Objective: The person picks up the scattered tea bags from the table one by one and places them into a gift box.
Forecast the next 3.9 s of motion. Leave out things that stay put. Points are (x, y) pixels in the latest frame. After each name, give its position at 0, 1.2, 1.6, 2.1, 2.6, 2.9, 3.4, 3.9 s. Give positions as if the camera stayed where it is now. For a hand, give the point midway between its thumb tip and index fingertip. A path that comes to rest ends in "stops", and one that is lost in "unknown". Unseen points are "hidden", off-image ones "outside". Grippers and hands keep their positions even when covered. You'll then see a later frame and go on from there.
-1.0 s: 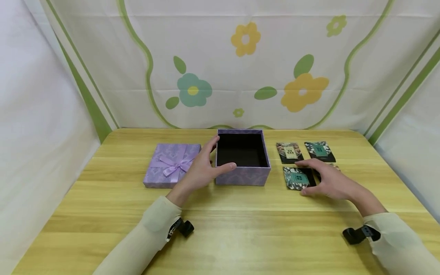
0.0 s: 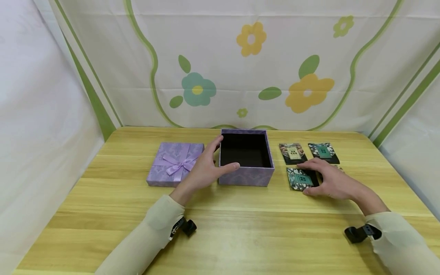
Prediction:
dark teal floral tea bag: (302, 179) (302, 172) (302, 168) (302, 160) (302, 154) (298, 150) (285, 145) (267, 143)
right hand: (300, 179) (300, 173) (301, 170) (302, 163) (301, 156) (297, 151) (283, 146) (265, 144)

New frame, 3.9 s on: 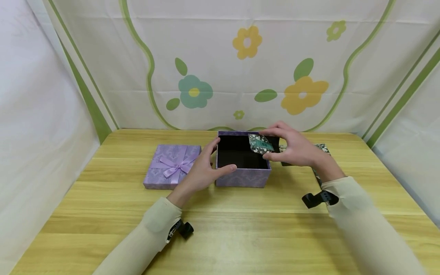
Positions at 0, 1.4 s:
dark teal floral tea bag: (263, 144) (240, 153)
right hand: (262, 145) (237, 154)

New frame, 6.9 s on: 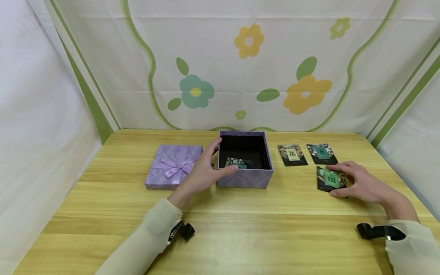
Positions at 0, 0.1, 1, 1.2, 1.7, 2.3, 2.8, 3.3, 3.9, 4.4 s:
light green label tea bag: (331, 180) (331, 180) (331, 180) (330, 178) (326, 170) (316, 164) (314, 161) (302, 154) (281, 142) (262, 141)
right hand: (331, 180) (330, 180) (331, 180) (329, 178) (325, 170) (316, 165) (313, 162) (299, 155) (278, 144) (261, 142)

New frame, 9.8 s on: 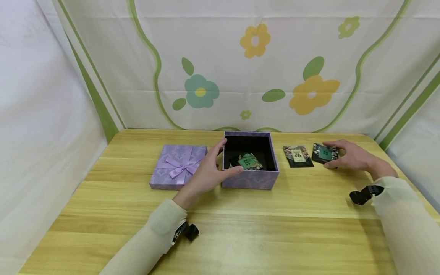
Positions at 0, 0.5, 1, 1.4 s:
dark teal floral tea bag: (325, 154) (326, 153) (327, 149) (325, 144)
right hand: (326, 154) (327, 155) (327, 150) (325, 145)

